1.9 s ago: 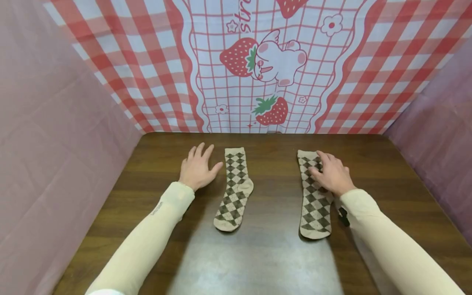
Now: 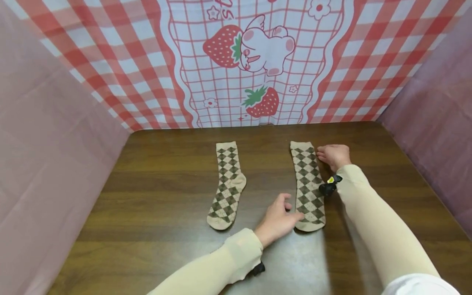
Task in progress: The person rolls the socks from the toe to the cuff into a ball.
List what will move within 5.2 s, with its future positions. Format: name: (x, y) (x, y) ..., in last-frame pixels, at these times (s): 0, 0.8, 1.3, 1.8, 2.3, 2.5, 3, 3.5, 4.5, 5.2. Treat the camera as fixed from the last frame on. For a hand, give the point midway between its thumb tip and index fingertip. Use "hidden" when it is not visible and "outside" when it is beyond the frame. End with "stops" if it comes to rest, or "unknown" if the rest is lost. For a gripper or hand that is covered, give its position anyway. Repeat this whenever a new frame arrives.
beige and brown argyle sock: (308, 186) (307, 186) (307, 186) (307, 185) (307, 183) (307, 183) (303, 181) (297, 180) (278, 179) (262, 178)
left hand: (301, 204) (301, 211) (298, 209) (300, 220) (303, 218) (302, 219) (298, 218) (292, 217) (273, 217) (258, 216)
right hand: (325, 146) (317, 151) (316, 150) (317, 146) (318, 142) (318, 141) (314, 139) (306, 138) (289, 136) (274, 133)

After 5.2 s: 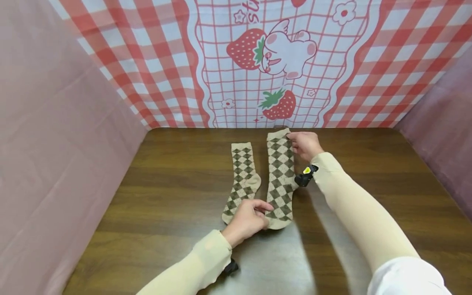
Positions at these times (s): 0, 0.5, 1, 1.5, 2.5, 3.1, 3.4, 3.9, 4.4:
beige and brown argyle sock: (280, 179) (268, 179) (258, 179) (249, 180) (246, 182) stops
left hand: (274, 217) (259, 216) (249, 217) (239, 218) (236, 217) stops
right hand: (291, 136) (281, 135) (271, 136) (263, 138) (256, 143) (255, 145) stops

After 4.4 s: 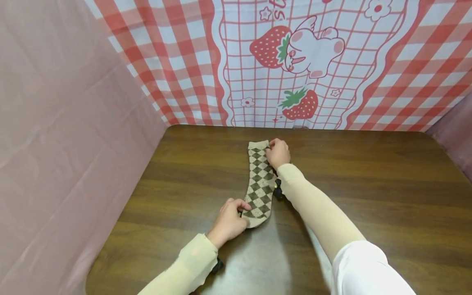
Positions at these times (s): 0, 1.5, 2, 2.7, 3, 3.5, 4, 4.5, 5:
left hand: (252, 216) (255, 205) (250, 209) (253, 223) (253, 225) (256, 222) (253, 214) stops
right hand: (272, 146) (270, 149) (268, 190) (260, 225) (260, 225) (263, 224) (262, 216) (260, 224) (261, 224)

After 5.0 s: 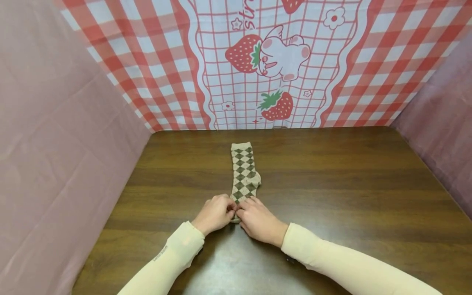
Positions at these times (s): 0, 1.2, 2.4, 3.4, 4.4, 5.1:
left hand: (239, 211) (240, 207) (239, 204) (236, 210) (242, 204) (244, 200)
right hand: (244, 219) (245, 208) (244, 212) (245, 206) stops

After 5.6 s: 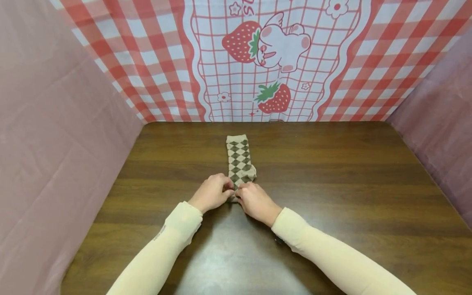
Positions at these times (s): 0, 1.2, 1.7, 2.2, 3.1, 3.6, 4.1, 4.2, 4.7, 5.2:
right hand: (242, 198) (244, 196) (247, 196) (249, 195) (248, 191) (245, 191) (248, 191) stops

